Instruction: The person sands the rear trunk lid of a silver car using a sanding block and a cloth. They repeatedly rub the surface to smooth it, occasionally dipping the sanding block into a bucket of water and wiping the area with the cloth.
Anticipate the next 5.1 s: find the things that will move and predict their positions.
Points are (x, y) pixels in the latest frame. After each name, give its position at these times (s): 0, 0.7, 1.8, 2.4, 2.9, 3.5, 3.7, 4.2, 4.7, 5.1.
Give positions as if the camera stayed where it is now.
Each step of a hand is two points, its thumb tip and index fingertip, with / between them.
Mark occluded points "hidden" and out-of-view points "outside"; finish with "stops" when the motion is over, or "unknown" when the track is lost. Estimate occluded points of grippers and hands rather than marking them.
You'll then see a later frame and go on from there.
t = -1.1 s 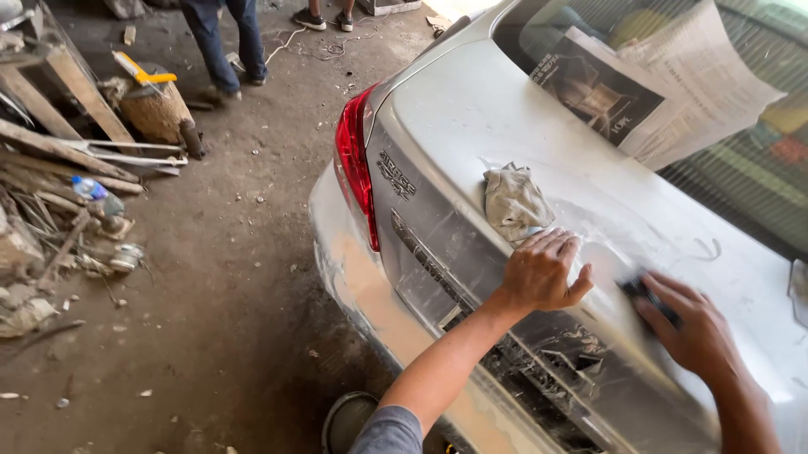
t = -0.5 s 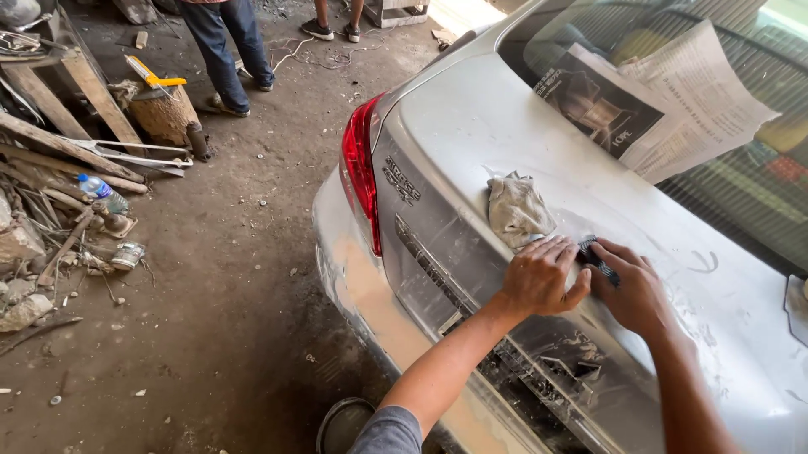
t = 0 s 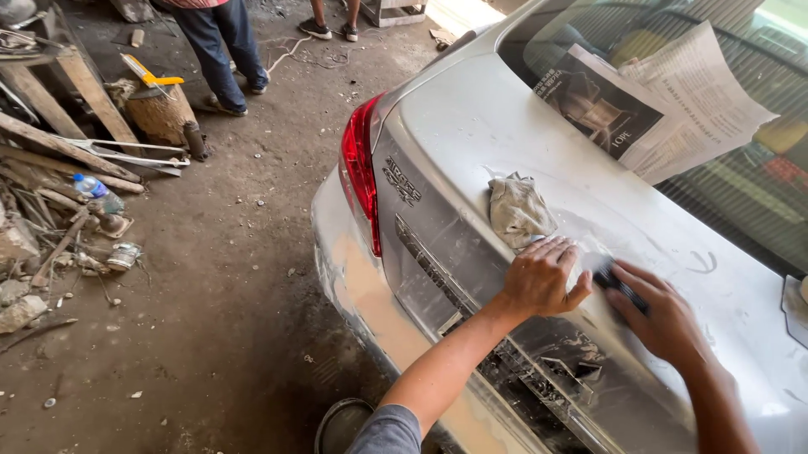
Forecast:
black sanding block with sandpaper: (619, 285) (600, 264) (631, 258) (697, 277) (688, 277) (691, 269) (691, 270) (696, 267) (691, 273) (674, 308)
left hand: (586, 274)/(571, 246) (581, 276)/(572, 250) (579, 281)/(574, 245) (613, 276)/(590, 229) (615, 305)/(591, 256) (617, 281)/(589, 234) (617, 298)/(590, 249) (619, 266)/(590, 220) (629, 304)/(599, 254) (614, 306)/(598, 263)
right hand: (616, 297)/(616, 269) (601, 283)/(604, 256) (624, 277)/(626, 251) (685, 280)/(710, 256) (678, 281)/(699, 259) (680, 276)/(703, 255) (682, 275)/(704, 255) (686, 277)/(708, 254) (684, 279)/(703, 257) (676, 320)/(679, 289)

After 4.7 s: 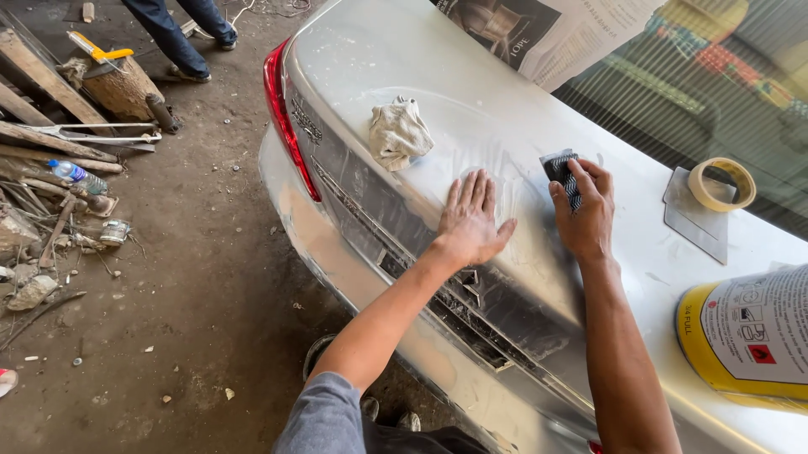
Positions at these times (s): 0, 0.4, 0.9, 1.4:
black sanding block with sandpaper: (563, 178) (537, 211) (485, 208) (481, 208)
left hand: (512, 215)/(489, 171) (496, 217)/(487, 180) (462, 175)/(462, 151) (465, 169)/(459, 158)
right hand: (556, 185)/(574, 161) (537, 221)/(543, 193) (483, 215)/(481, 190) (480, 219)/(475, 191)

